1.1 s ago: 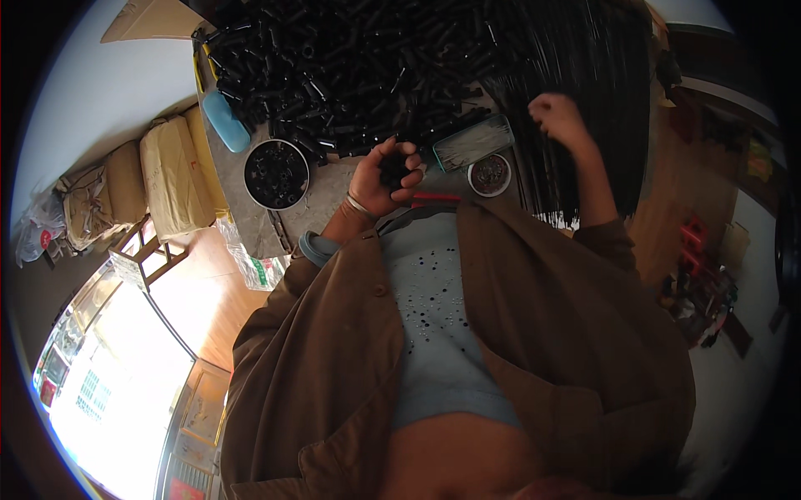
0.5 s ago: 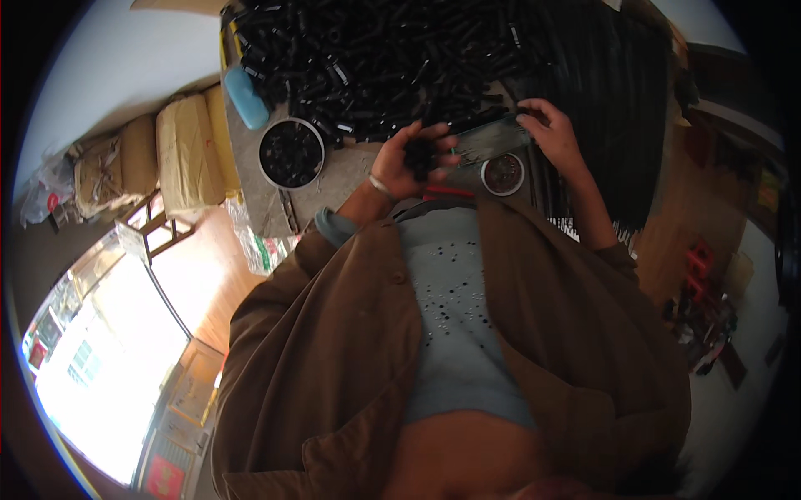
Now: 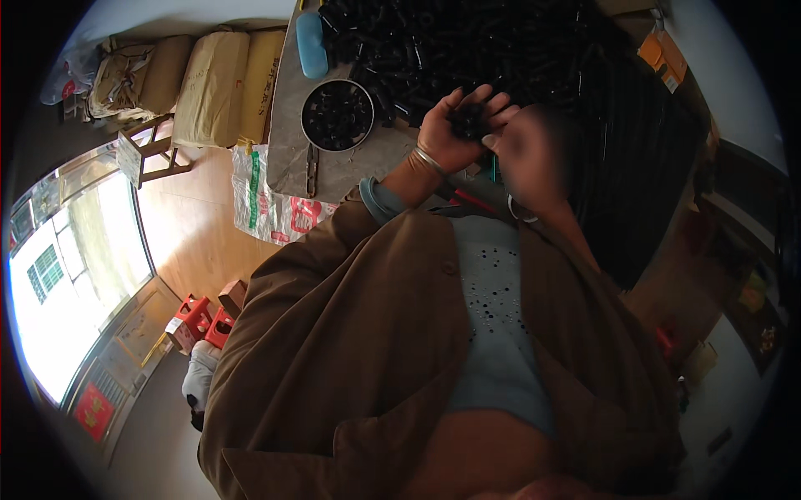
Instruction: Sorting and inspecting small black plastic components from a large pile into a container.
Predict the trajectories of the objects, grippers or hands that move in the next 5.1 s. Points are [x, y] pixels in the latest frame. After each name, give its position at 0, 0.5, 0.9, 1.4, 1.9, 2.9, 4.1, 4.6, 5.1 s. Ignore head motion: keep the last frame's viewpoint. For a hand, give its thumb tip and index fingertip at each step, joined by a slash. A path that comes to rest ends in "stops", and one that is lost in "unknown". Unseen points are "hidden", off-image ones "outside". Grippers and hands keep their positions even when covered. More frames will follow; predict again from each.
handful of small black plastic parts: [468, 121] [389, 121] [324, 152] [337, 136] [326, 143] [308, 143] [313, 136] hidden hidden
left hand: [459, 92]/[488, 88] [370, 98]/[392, 79] [300, 142]/[312, 114] [316, 123]/[334, 95] [306, 130]/[316, 104] [290, 132]/[298, 109] [301, 126]/[312, 105] [319, 92]/[325, 94] [345, 116]/[313, 100]
right hand: [492, 137]/[500, 129] [456, 98]/[441, 100] [354, 91]/[346, 87] [355, 137]/[328, 119] [347, 124]/[331, 111] [335, 122]/[329, 97] [323, 136]/[315, 116] [371, 122]/[365, 116] [391, 118]/[375, 86]

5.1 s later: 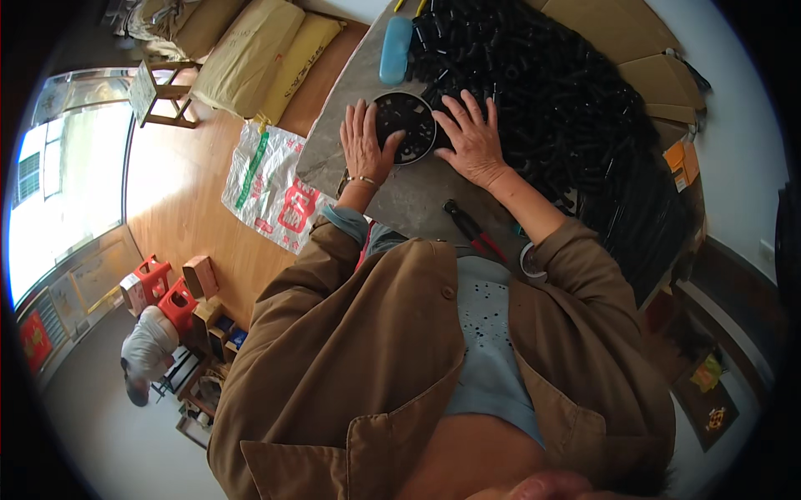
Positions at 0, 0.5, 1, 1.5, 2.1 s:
left hand: [400, 132]/[375, 105] [440, 139]/[418, 90] [471, 142]/[503, 110] [499, 121]/[524, 115] [478, 178]/[504, 165]
right hand: [442, 149]/[441, 115] [521, 115]/[520, 95] [507, 207]/[510, 179] [565, 141]/[560, 125] [505, 190]/[508, 177]

